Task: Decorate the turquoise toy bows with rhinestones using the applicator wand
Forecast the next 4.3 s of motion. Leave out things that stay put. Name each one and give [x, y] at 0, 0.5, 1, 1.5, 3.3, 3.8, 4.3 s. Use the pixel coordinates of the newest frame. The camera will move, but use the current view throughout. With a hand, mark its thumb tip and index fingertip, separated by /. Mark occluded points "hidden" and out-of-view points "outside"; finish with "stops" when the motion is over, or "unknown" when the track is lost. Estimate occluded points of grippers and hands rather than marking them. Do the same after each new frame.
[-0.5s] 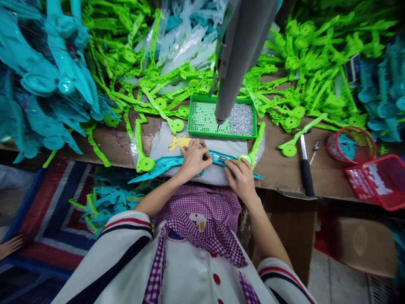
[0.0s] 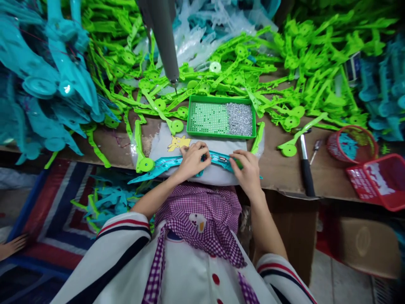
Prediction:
turquoise toy bow top shell: hidden hidden hidden hidden hidden outside [303, 101]

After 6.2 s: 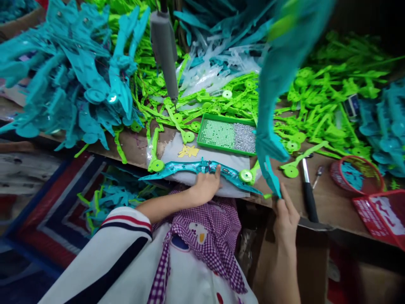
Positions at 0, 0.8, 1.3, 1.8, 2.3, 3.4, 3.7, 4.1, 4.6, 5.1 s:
turquoise toy bow top shell: [278, 84] [208, 167] [205, 166] [202, 165] [204, 166] [203, 168] stops
left hand: [221, 186]/[218, 167] [227, 188]/[219, 172] [228, 188]/[219, 170] [227, 188]/[219, 168] [226, 188]/[219, 171] [224, 189]/[218, 171] [224, 188]/[219, 171] [222, 188]/[218, 171] [221, 192]/[219, 173] [197, 174]/[201, 159]
right hand: [277, 200]/[276, 184] [255, 193]/[251, 177] [251, 187]/[247, 174] [251, 185]/[246, 172] [249, 186]/[243, 171] [233, 182]/[230, 172] [231, 180]/[229, 171] [225, 174]/[222, 168] [224, 175]/[221, 167] [222, 179]/[221, 168]

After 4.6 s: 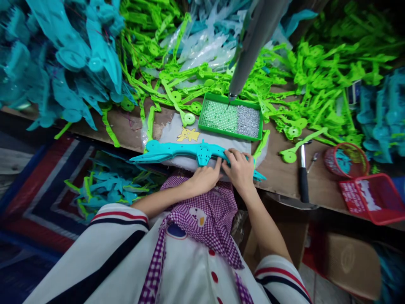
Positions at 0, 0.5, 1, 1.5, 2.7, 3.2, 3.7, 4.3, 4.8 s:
left hand: [222, 176]/[220, 158] [198, 158]/[202, 143] [197, 152]/[203, 141] stops
right hand: [226, 160]/[223, 151] [223, 164]/[222, 152] [228, 160]/[227, 145] [266, 169]/[265, 158] [330, 161]/[338, 164] unknown

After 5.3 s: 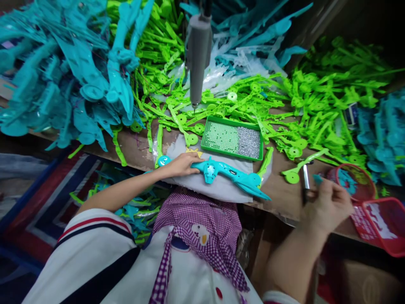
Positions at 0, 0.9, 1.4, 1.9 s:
small turquoise battery cover: [318, 179] [232, 168] [232, 168] [230, 166]
right hand: [323, 177]/[321, 181] [233, 166]/[232, 167] [230, 167]/[229, 168] [230, 170]/[230, 165]

